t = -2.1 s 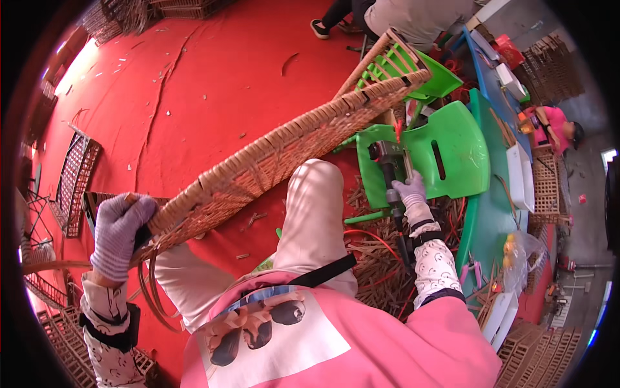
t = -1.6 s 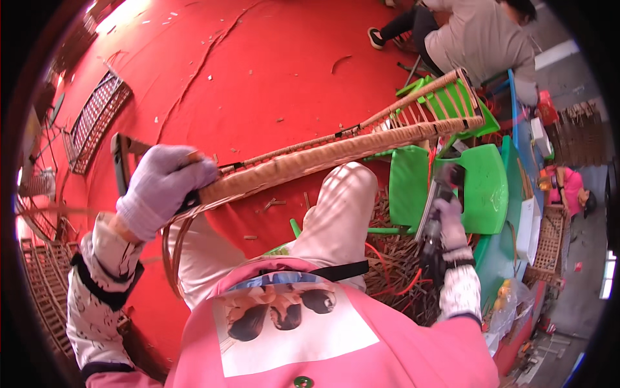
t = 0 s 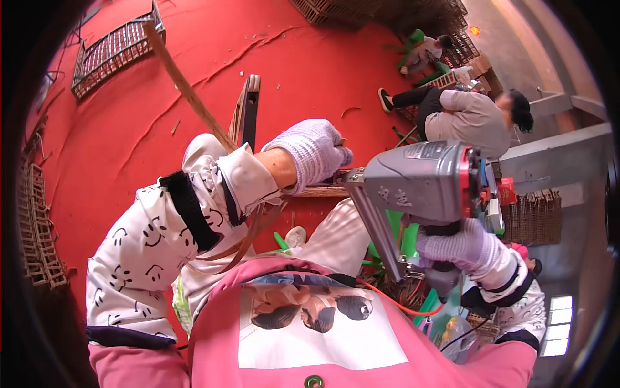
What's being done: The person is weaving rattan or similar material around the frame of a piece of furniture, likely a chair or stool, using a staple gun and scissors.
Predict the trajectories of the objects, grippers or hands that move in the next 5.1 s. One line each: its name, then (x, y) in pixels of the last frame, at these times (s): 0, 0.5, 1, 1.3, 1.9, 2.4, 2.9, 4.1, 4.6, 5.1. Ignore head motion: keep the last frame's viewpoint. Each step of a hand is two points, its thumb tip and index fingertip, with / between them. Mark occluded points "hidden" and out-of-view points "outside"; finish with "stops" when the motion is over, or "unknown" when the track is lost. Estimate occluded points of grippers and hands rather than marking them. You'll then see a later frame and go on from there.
woven rattan furniture frame: (315, 190) (349, 183) (345, 178) (359, 180) (372, 183) (354, 179) (327, 182) (321, 164) stops
grey pneumatic staple gun: (421, 199) (431, 250) (405, 231) stops
pink-handled scissors: (429, 321) (429, 321) (429, 321) (429, 321) (441, 330) (359, 257) (387, 189) (381, 170) (445, 312) hidden
long rattan strip: hidden hidden hidden hidden hidden hidden hidden hidden (241, 185) (234, 203)
short rattan offcut: hidden hidden hidden hidden hidden hidden (332, 151) (350, 119) hidden hidden
left hand: (347, 157)/(331, 161) (314, 191)/(333, 165) (293, 197)/(326, 165) (328, 185)/(332, 163) (315, 198)/(335, 178) (326, 197)/(344, 186) (337, 160)/(342, 156) (339, 124)/(341, 111) (255, 234)/(251, 208) (324, 238)/(307, 250)
right hand: (417, 249)/(406, 223) (409, 260)/(412, 253) (391, 231)/(404, 231) (422, 312)/(440, 319) (450, 326)/(446, 327) (384, 250)/(364, 248) (396, 206)/(406, 169) (388, 185)/(398, 160) (437, 295)/(445, 295) (427, 236)/(440, 224)

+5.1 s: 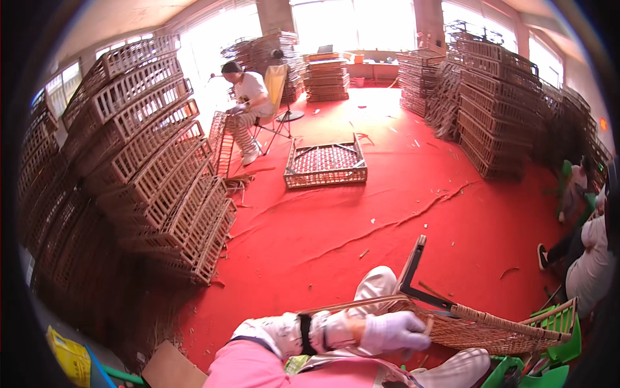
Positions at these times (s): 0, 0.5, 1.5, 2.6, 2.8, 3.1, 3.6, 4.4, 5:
woven rattan furniture frame: (480, 330) (480, 330) (480, 330) (480, 330) (480, 330) (480, 330) (469, 309) (477, 291) (491, 279)
long rattan strip: (387, 303) (396, 302) (514, 266) (515, 256) (513, 257) (512, 258) (527, 275) (497, 254) hidden
left hand: (426, 344)/(413, 351) (467, 328)/(465, 332) (421, 280)/(412, 279) (381, 255)/(383, 262) (386, 297)/(378, 308) (445, 299)/(458, 275) (455, 298)/(451, 271) (478, 261)/(463, 238) (493, 218)/(477, 205)
right hand: (515, 385)/(532, 375) (470, 323)/(470, 316) (506, 271)/(500, 276) (507, 257)/(501, 260) (508, 255)/(500, 261) (509, 259)/(498, 262) (538, 282)/(525, 294) (533, 232)/(523, 236) (417, 346)/(410, 347)

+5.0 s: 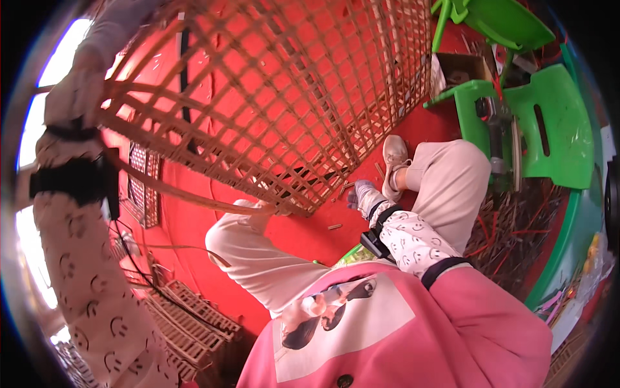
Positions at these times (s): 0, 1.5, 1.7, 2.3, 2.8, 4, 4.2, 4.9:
woven rattan furniture frame: (281, 97) (322, 143) (322, 161) (329, 171) (344, 178) (346, 194) (344, 194) (354, 204)
long rattan strip: hidden (224, 131) (241, 172) (172, 293) (162, 320) (189, 332) (171, 314) (215, 228)
left hand: (174, 64)/(155, 84) (247, 207)/(210, 217) (267, 242)/(231, 241) (278, 268)/(241, 267) (284, 271)/(251, 276) (297, 293)/(265, 291) (302, 295)/(268, 295) (296, 301)/(268, 296)
right hand: (356, 177)/(352, 184) (275, 203)/(280, 157) (233, 235)/(247, 195) (179, 312)/(219, 338) (162, 344)/(205, 366) (189, 355)/(229, 379) (168, 333)/(204, 357) (214, 221)/(226, 235)

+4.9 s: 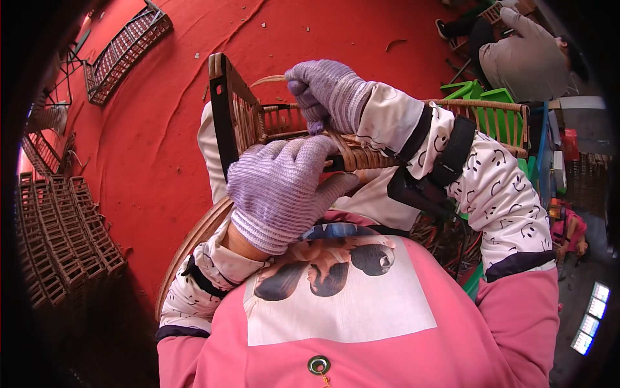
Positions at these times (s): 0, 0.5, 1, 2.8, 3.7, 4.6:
woven rattan furniture frame: (368, 150) (370, 148) (355, 148) (396, 129) (397, 132) (377, 140)
long rattan strip: (281, 79) (316, 31) (333, 68) hidden (359, 163) (373, 39)
left hand: (343, 179)/(333, 153) (342, 176)/(329, 150) (351, 170)/(321, 149) (305, 138)/(321, 120) (339, 146)/(325, 113) (356, 115)/(333, 101)
right hand: (285, 73)/(300, 86) (327, 23)/(346, 55) (402, 80)/(402, 155) (340, 155)/(329, 138) (377, 193)/(373, 214) unknown

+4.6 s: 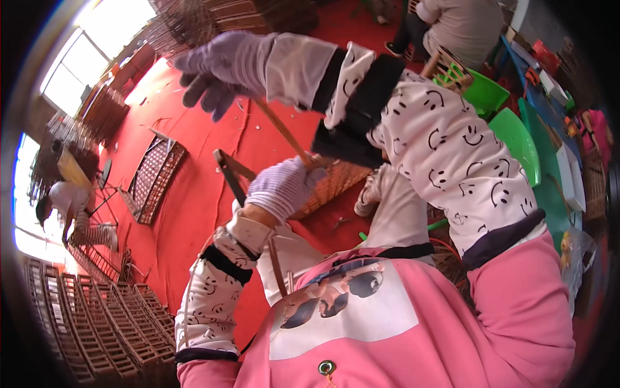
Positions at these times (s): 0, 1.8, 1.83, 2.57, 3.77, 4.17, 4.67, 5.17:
woven rattan furniture frame: (339, 179) (337, 105) (337, 105) (340, 105) (335, 108) (349, 112) (351, 120) (358, 115)
grey pneumatic staple gun: hidden (334, 165) (332, 164) (321, 166) (361, 139) (446, 167) (453, 180) (453, 180)
long rattan strip: (276, 124) (274, 45) (276, 46) (275, 51) (278, 48) (254, 59) hidden hidden
left hand: (311, 172)/(296, 171) (270, 99)/(267, 123) (272, 98)/(269, 122) (275, 101)/(269, 128) (272, 99)/(267, 128) (253, 104)/(252, 131) (254, 127)/(255, 101) (270, 130)/(276, 115)
right hand: (175, 56)/(182, 77) (344, 169)/(324, 154) (342, 168)/(323, 154) (337, 172)/(319, 157) (370, 167)/(359, 145) (438, 177)/(450, 165) (503, 195)/(523, 192) (530, 279)/(529, 286)

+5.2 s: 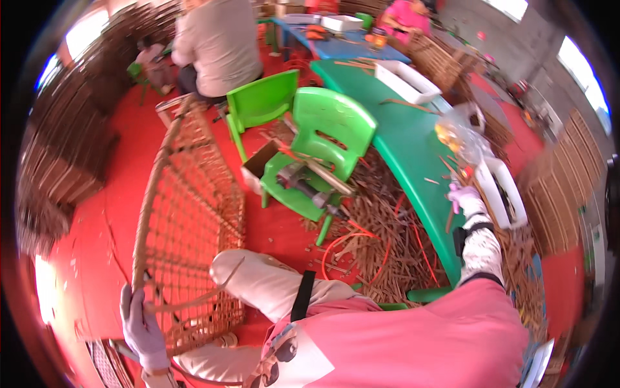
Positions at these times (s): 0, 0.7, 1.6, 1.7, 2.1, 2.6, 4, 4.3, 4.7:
woven rattan furniture frame: (189, 228) (167, 306) (162, 295) (172, 289) (199, 237) (190, 253) (186, 254) (178, 256) (160, 252)
pink-handled scissors: (455, 192) (153, 265) (133, 280) (141, 311) (333, 189) hidden hidden hidden hidden
long rattan strip: hidden (81, 325) (76, 322) (77, 357) (332, 141) (322, 183) stops
flat metal weaving tool: hidden hidden hidden hidden hidden hidden (219, 157) (157, 168) (261, 303)
left hand: (143, 303)/(137, 288) (127, 286)/(132, 278) (133, 291)/(136, 283) (154, 295)/(154, 287) (156, 308)/(146, 293) (164, 312)/(150, 294) (177, 328)/(169, 318) (199, 324)/(185, 311) (178, 302)/(172, 294)
right hand: (452, 197)/(456, 200) (185, 241)/(140, 222) (169, 273)/(149, 248) (182, 296)/(151, 271) (318, 186)/(312, 174) (396, 162)/(405, 148) (222, 180)/(216, 177) (163, 190)/(162, 193) (225, 300)/(238, 311)

